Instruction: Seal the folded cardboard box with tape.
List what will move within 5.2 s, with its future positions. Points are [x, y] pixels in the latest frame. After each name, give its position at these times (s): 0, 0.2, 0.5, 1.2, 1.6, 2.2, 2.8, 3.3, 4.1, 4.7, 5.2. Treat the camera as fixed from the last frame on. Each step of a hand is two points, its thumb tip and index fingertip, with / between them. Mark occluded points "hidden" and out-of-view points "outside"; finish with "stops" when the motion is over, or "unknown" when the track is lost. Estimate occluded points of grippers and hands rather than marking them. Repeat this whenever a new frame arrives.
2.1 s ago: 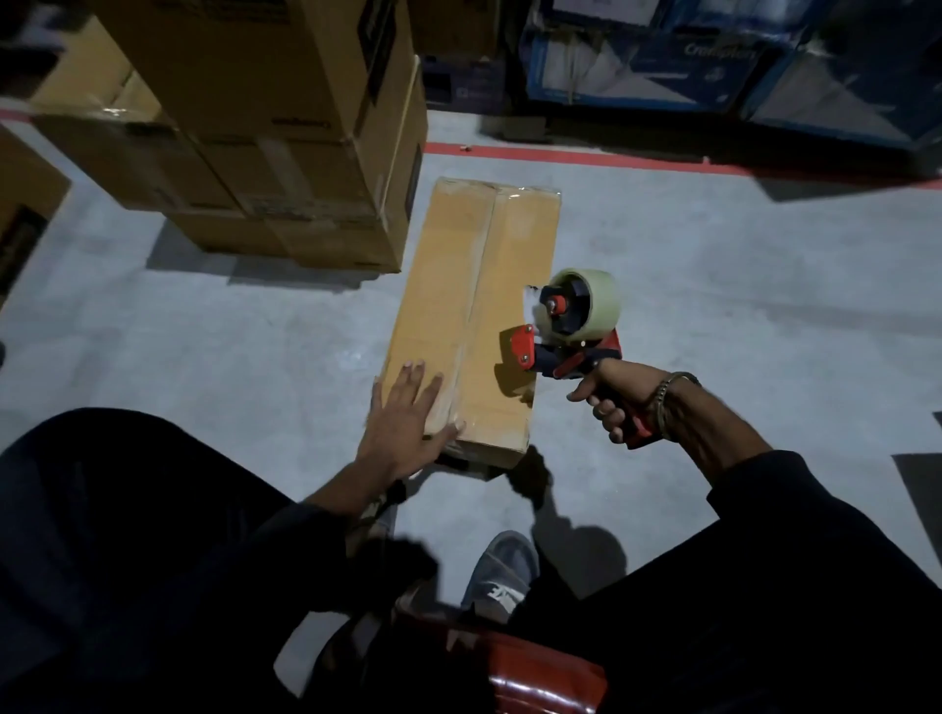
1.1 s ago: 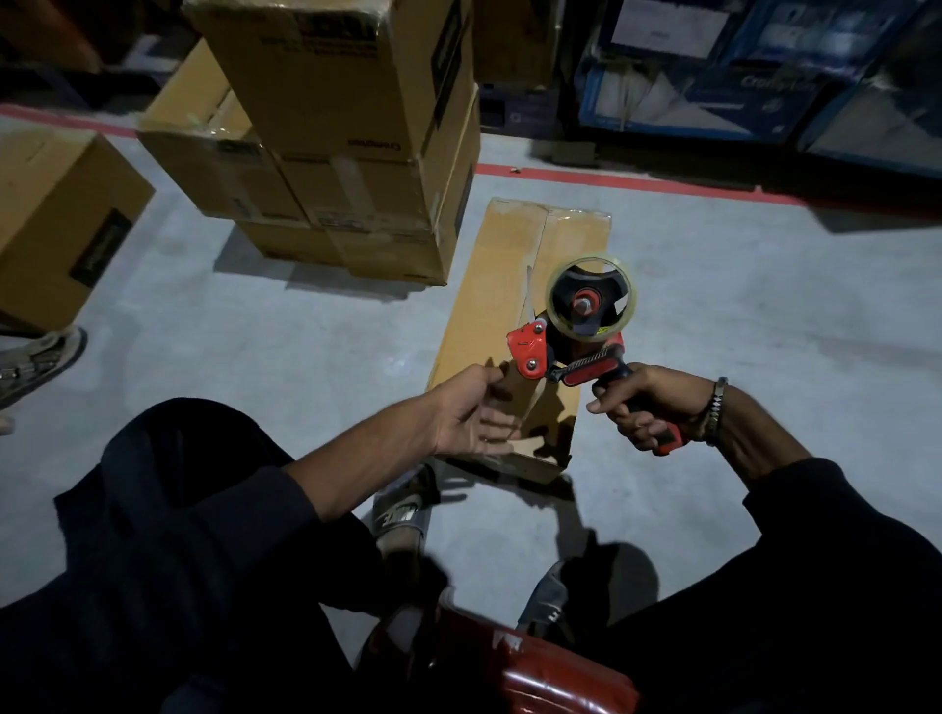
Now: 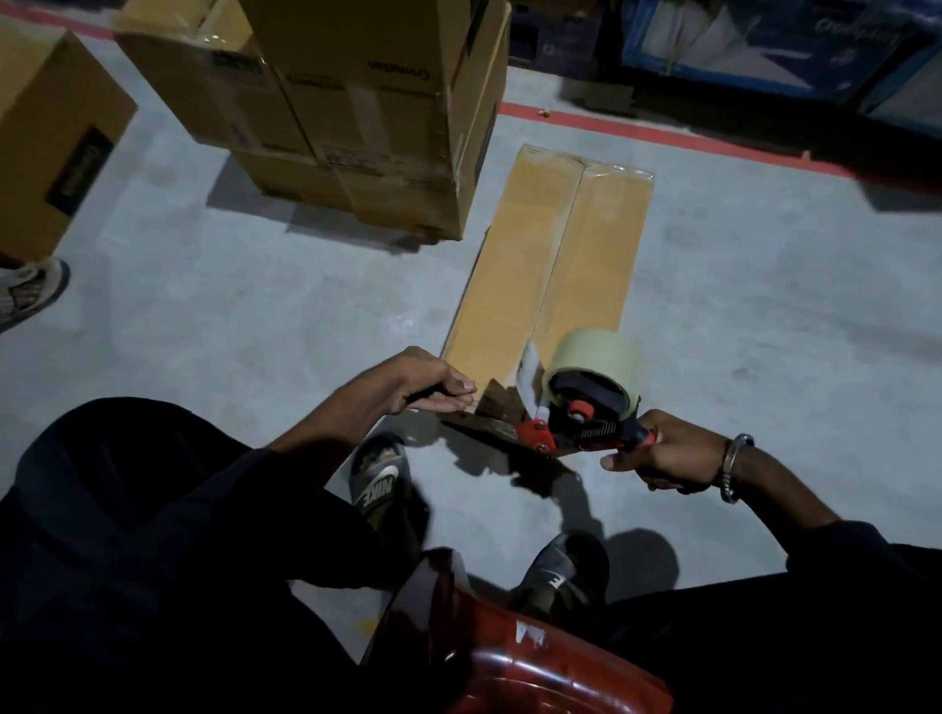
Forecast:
red tape dispenser with clear tape roll: [586, 409] [599, 417] [563, 431] [552, 429] [548, 428] [542, 429] [580, 451] [612, 465] [663, 467] [639, 475] [626, 470]
left hand: [455, 390]/[460, 389] [424, 386]/[426, 387] [426, 384]/[423, 387] [422, 387]/[424, 390] [439, 407]/[435, 392] [428, 405]/[450, 374] [435, 392]/[451, 378] [511, 428]/[486, 374] [536, 427]/[544, 380] [582, 450]/[596, 393] [579, 451]/[596, 395]
right hand: [609, 462]/[608, 467] [628, 467]/[633, 470] [612, 475]/[642, 470] [605, 471]/[632, 465] [602, 470]/[626, 469] [602, 471]/[624, 471] [657, 492]/[672, 492] [680, 510]/[693, 513] [704, 499]/[747, 506] [680, 503]/[711, 509] [656, 499]/[668, 497]

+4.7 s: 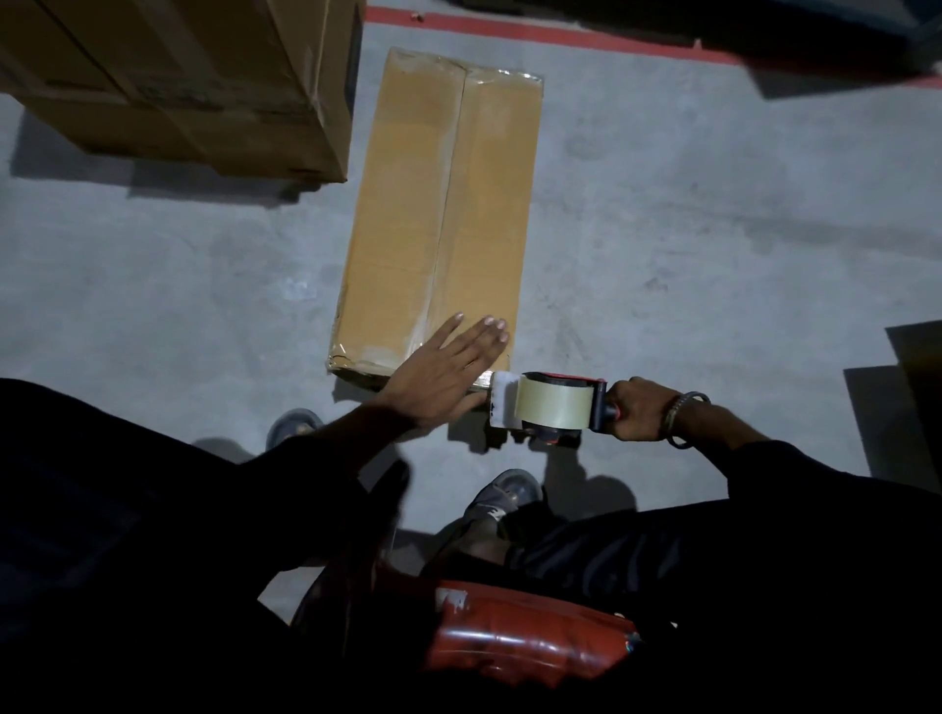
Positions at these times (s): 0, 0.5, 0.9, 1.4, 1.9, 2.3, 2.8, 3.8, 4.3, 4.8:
red tape dispenser with clear tape roll: [555, 406] [542, 407] [539, 409] [564, 393] [657, 312] [609, 271] [605, 330] [586, 361] stops
cardboard box sealed with clear tape: [442, 221] [442, 221] [442, 221] [442, 221] [442, 221] [442, 221] [435, 228] [442, 227] [446, 244] [477, 130]
left hand: [494, 392]/[500, 330] [491, 394]/[501, 332] [497, 393]/[502, 334] [504, 393]/[508, 330] [511, 398]/[511, 335] [387, 342]/[329, 302] [358, 344]/[328, 331] [364, 342]/[330, 342] [391, 299]/[378, 306] [410, 77]/[397, 122]
right hand: [597, 425]/[625, 426] [574, 426]/[586, 422] [573, 428]/[584, 426] [598, 412]/[622, 397] [700, 375]/[715, 388] [597, 341]/[613, 357] [587, 364]/[612, 380] [441, 333]/[499, 329] [477, 295]/[500, 315] [559, 24]/[566, 132]

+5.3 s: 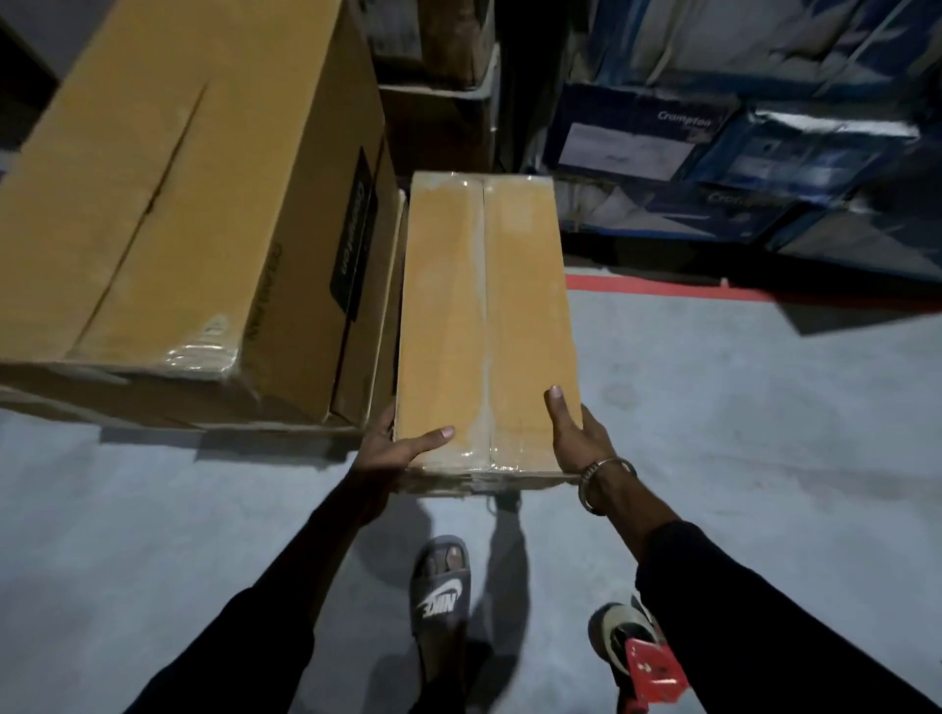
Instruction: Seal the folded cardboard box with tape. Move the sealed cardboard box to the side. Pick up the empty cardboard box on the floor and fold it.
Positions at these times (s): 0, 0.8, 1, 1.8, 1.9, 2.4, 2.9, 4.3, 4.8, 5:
cardboard box sealed with clear tape: [486, 324] [447, 312] stops
cardboard box with blue-printed tape strip: outside outside outside outside outside outside outside outside [926, 706] outside
left hand: [450, 430]/[427, 400] [421, 418]/[390, 401] [472, 469]/[455, 459] [673, 675]/[644, 628] [677, 661]/[653, 613] outside outside outside outside outside
right hand: [553, 381]/[553, 393] [489, 381]/[511, 381] [528, 425]/[539, 421] [689, 654]/[689, 657] [710, 646]/[710, 646] outside outside outside outside outside

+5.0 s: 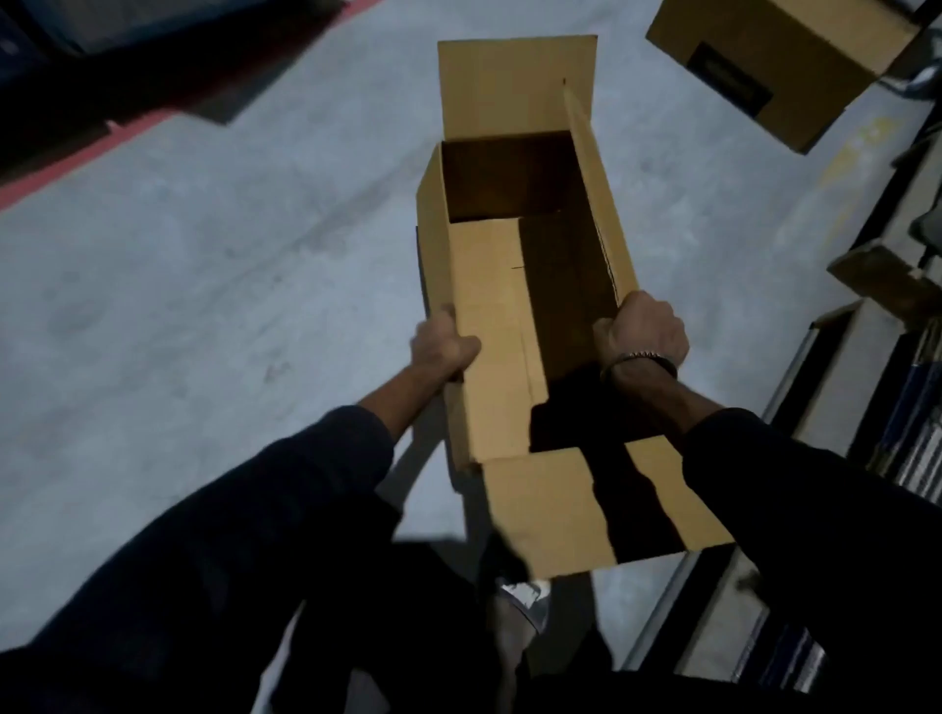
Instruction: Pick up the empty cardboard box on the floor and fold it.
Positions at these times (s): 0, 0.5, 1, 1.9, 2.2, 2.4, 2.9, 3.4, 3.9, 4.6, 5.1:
cardboard box with blue-printed tape strip: [530, 309] [195, 435] [36, 569] [58, 503] [50, 506] [56, 504] [107, 533] [113, 519] [77, 520] [82, 509] [38, 540]
left hand: [464, 344]/[454, 324] outside outside outside outside outside outside outside outside outside outside
right hand: [616, 323]/[632, 325] [246, 383]/[261, 392] outside [98, 557]/[110, 530] [83, 565]/[115, 536] [77, 560]/[87, 554] [120, 547]/[141, 524] [279, 641]/[224, 593] [160, 702]/[202, 618] [225, 679]/[231, 587] [137, 609]/[148, 530]

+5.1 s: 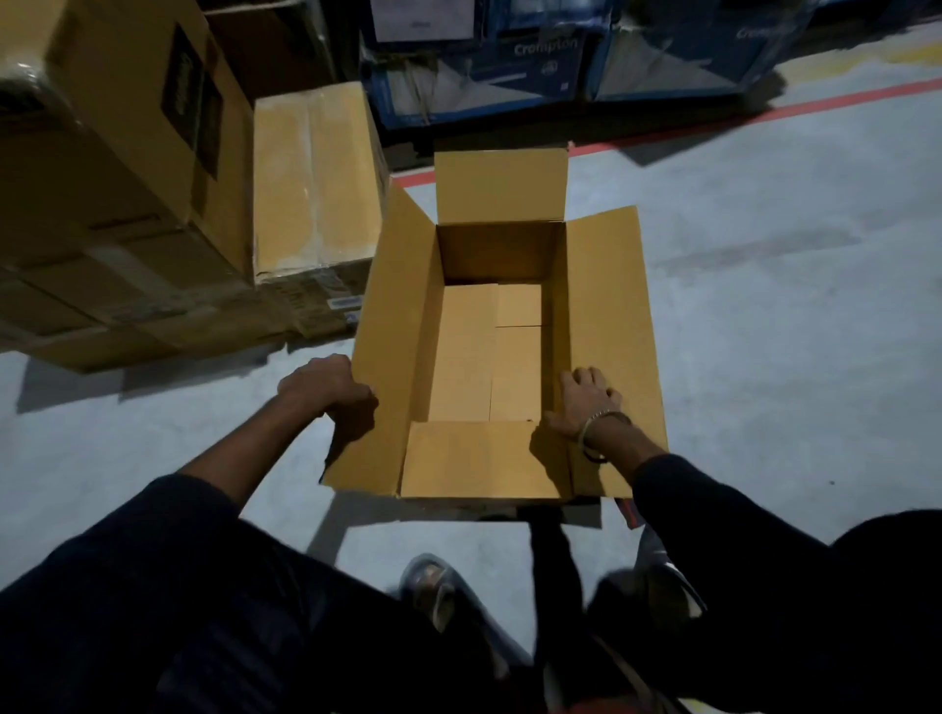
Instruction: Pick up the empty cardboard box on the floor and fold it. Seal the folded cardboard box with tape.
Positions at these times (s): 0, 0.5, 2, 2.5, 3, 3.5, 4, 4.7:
red tape dispenser with clear tape roll: [629, 509] [629, 509] [629, 509] [629, 509] [629, 509] [611, 437] [633, 397] [526, 331]
left hand: [373, 391]/[348, 392] [365, 327]/[352, 326] [457, 434]/[432, 395] [475, 465]/[414, 467] [478, 432]/[405, 416] [502, 434]/[480, 407] [525, 412]/[486, 389] [472, 364]/[516, 405]
right hand: [546, 419]/[562, 381] [538, 221]/[562, 200] [596, 366]/[582, 398] [512, 474]/[557, 442] [593, 452]/[582, 477] [608, 479]/[632, 473] [636, 442]/[653, 444] [571, 403]/[621, 403]

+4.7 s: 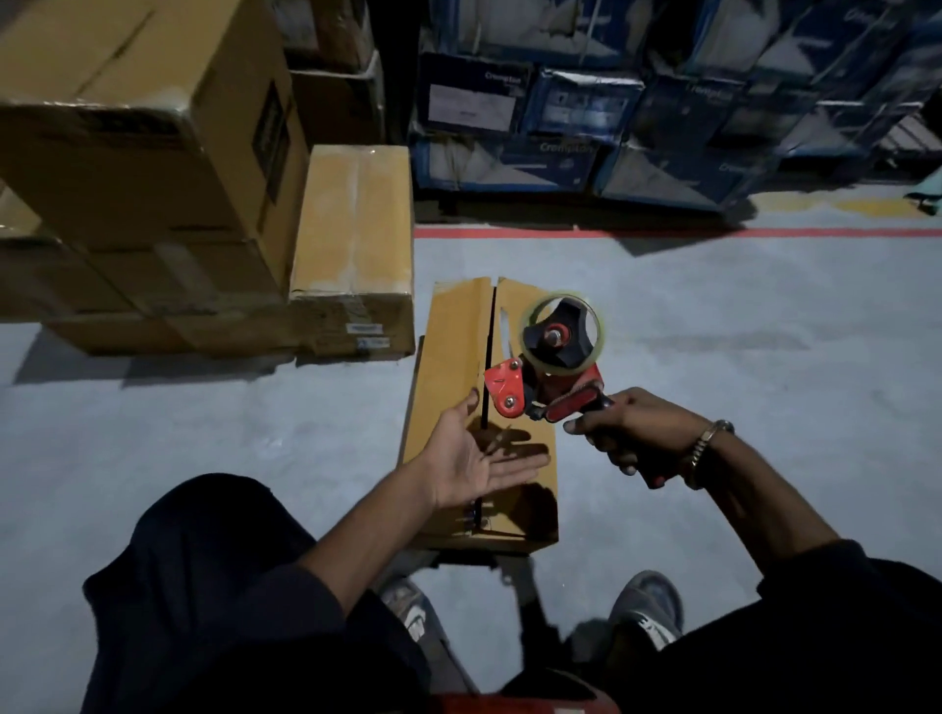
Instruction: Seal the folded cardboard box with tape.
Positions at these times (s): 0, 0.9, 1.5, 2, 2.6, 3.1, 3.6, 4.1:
red tape dispenser with clear tape roll: [551, 365] [553, 431] [539, 508] [520, 543] [508, 546] [512, 557] [504, 558] [577, 560]
left hand: [488, 393]/[517, 435] [432, 446]/[434, 442] [372, 519]/[377, 516] [383, 527]/[388, 523] [389, 526]/[379, 535] [413, 516]/[393, 526] stops
right hand: [570, 432]/[611, 437] [567, 485]/[591, 489] [580, 538]/[607, 528] [569, 554]/[587, 549] [557, 558]/[568, 556] [556, 567]/[568, 563] [557, 565]/[569, 549] [631, 577]/[640, 567]

